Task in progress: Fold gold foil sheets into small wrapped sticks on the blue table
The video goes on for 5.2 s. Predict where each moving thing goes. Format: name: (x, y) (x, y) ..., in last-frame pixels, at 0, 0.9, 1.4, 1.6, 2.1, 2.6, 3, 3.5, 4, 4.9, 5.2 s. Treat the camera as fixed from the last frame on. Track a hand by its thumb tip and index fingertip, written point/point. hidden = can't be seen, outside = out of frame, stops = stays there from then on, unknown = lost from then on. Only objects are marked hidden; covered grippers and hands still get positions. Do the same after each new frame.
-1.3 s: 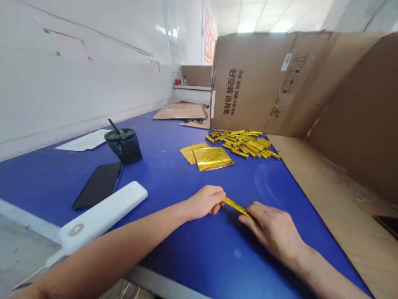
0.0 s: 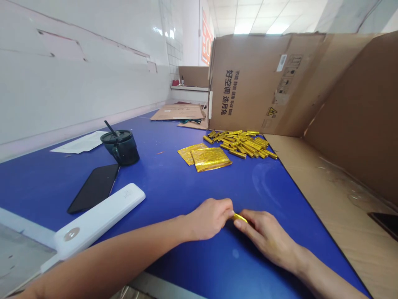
folded gold foil stick: (239, 218) (236, 206) (233, 222) (233, 220) (239, 221) (236, 217) (237, 210) (241, 217) (241, 208) (238, 218) (236, 217)
left hand: (233, 211)/(228, 222) (231, 195)/(224, 209) (234, 217)/(229, 228) (235, 214)/(231, 224) (236, 220)/(231, 228) (230, 212)/(227, 221) (228, 204)/(226, 215) (240, 235)/(236, 224) (241, 214)/(236, 215) (245, 224)/(241, 213) (240, 215)/(240, 216)
right hand: (236, 220)/(243, 234) (243, 214)/(252, 232) (234, 226)/(249, 243) (237, 223)/(256, 237) (238, 225)/(250, 236) (242, 221)/(254, 239) (246, 211)/(257, 229) (249, 199)/(261, 218) (249, 203)/(252, 211) (248, 206)/(250, 205) (246, 206)/(249, 208)

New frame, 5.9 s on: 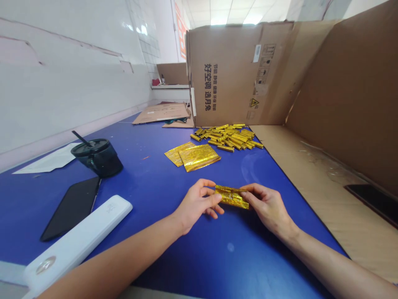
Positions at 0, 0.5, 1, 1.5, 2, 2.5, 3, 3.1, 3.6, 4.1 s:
folded gold foil stick: (232, 197) (231, 199) (229, 205) (228, 205) (227, 208) (224, 212) (223, 196) (223, 196) (225, 193) (228, 194)
left hand: (224, 195)/(216, 187) (220, 195)/(216, 194) (223, 197)/(219, 198) (226, 198)/(219, 197) (224, 199)/(220, 200) (223, 202)/(222, 193) (215, 190)/(212, 189) (215, 191)/(213, 190) (217, 189)/(212, 190) (222, 189)/(225, 187)
right hand: (241, 192)/(238, 194) (236, 204)/(227, 192) (233, 203)/(230, 202) (236, 204)/(230, 207) (235, 208)/(229, 213) (231, 213)/(226, 217) (235, 203)/(239, 204) (234, 203)/(235, 204) (234, 198)/(238, 197) (239, 192)/(240, 198)

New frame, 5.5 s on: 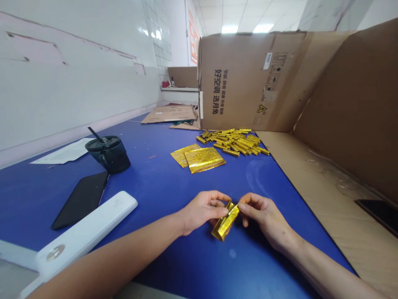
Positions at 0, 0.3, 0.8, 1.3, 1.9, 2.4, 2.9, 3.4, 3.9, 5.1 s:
folded gold foil stick: (226, 221) (227, 216) (227, 215) (227, 220) (232, 220) (236, 216) (237, 215) (233, 212) stops
left hand: (230, 212)/(231, 202) (229, 213)/(238, 203) (226, 216)/(237, 206) (230, 211)/(239, 215) (228, 221)/(245, 213) (230, 227)/(250, 202) (228, 233)/(245, 201) (231, 224)/(248, 200) (230, 221)/(250, 201) (230, 219)/(230, 222)
right hand: (238, 203)/(240, 209) (241, 201)/(243, 207) (240, 202)/(241, 209) (235, 207)/(239, 212) (238, 204)/(238, 203) (242, 198)/(244, 205) (242, 197)/(245, 202) (242, 198)/(242, 202) (236, 210)/(238, 207) (231, 213)/(236, 216)

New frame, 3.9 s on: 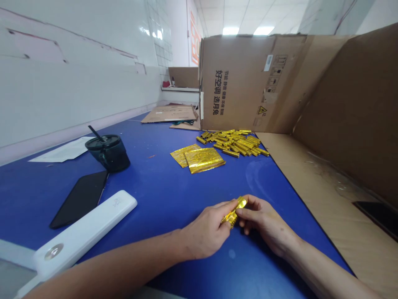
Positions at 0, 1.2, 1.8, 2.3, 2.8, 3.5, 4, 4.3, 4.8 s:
folded gold foil stick: (234, 213) (234, 212) (236, 212) (234, 207) (236, 205) (237, 204) (237, 205) (231, 208) (230, 203)
left hand: (230, 222)/(250, 201) (230, 220)/(229, 222) (224, 221)/(236, 207) (227, 214)/(238, 206) (228, 216)/(241, 203) (227, 217)/(242, 205) (230, 219)/(244, 206) (225, 208)/(236, 205) (229, 204)/(229, 199)
right hand: (236, 210)/(238, 208) (231, 214)/(236, 216) (234, 210)/(240, 212) (241, 198)/(237, 208) (242, 200)/(240, 200) (244, 199)/(242, 203) (243, 201)/(245, 201) (242, 201)/(240, 200) (240, 205)/(236, 198)

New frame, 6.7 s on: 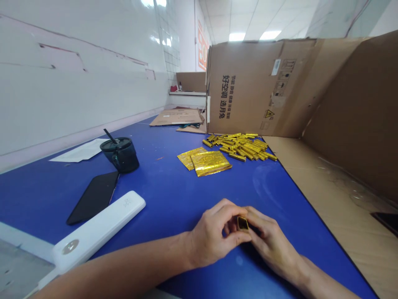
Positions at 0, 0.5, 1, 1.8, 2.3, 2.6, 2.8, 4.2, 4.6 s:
folded gold foil stick: (242, 223) (235, 207) (238, 202) (235, 209) (248, 183) (240, 143) hidden hidden hidden
gold foil sheet with paper backing: (211, 163) (211, 163) (211, 163) (211, 163) (211, 163) (211, 163) (209, 163) (244, 206) (241, 209)
left hand: (248, 236)/(248, 215) (233, 207)/(232, 196) (228, 200)/(232, 200) (229, 202)/(231, 204) (225, 195)/(226, 200) (225, 196)/(226, 200) (225, 197)/(227, 200) (236, 228)/(244, 224) (227, 209)/(235, 208)
right hand: (240, 228)/(227, 219) (242, 217)/(236, 213) (253, 203)/(246, 200) (247, 206)/(240, 203) (254, 183)/(260, 191) (244, 153)/(243, 155) (227, 165)/(226, 166) (258, 220)/(253, 222) (260, 215)/(260, 223)

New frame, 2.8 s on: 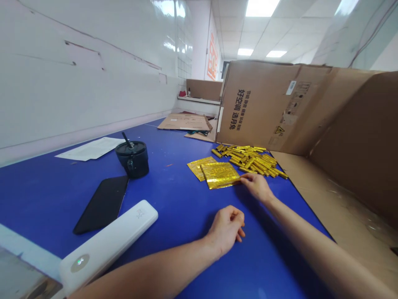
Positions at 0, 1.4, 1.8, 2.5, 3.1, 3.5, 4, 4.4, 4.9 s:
gold foil sheet with paper backing: (221, 174) (263, 227) (258, 230) (258, 233) (257, 221) (260, 223) (262, 227) (259, 227) (258, 230)
left hand: (242, 215)/(244, 219) (257, 252)/(264, 248) (246, 229)/(254, 228) (245, 224)/(238, 221) (242, 209)/(234, 211) (241, 208)/(233, 210) (242, 207)/(235, 215) (242, 209)/(234, 216) (274, 271)/(275, 233)
right hand: (241, 179)/(239, 179) (284, 246)/(277, 248) (281, 239)/(281, 248) (274, 233)/(279, 243) (287, 218)/(273, 215) (289, 219)/(284, 220) (293, 218)/(290, 228) (286, 216)/(283, 226) (278, 219)/(277, 229)

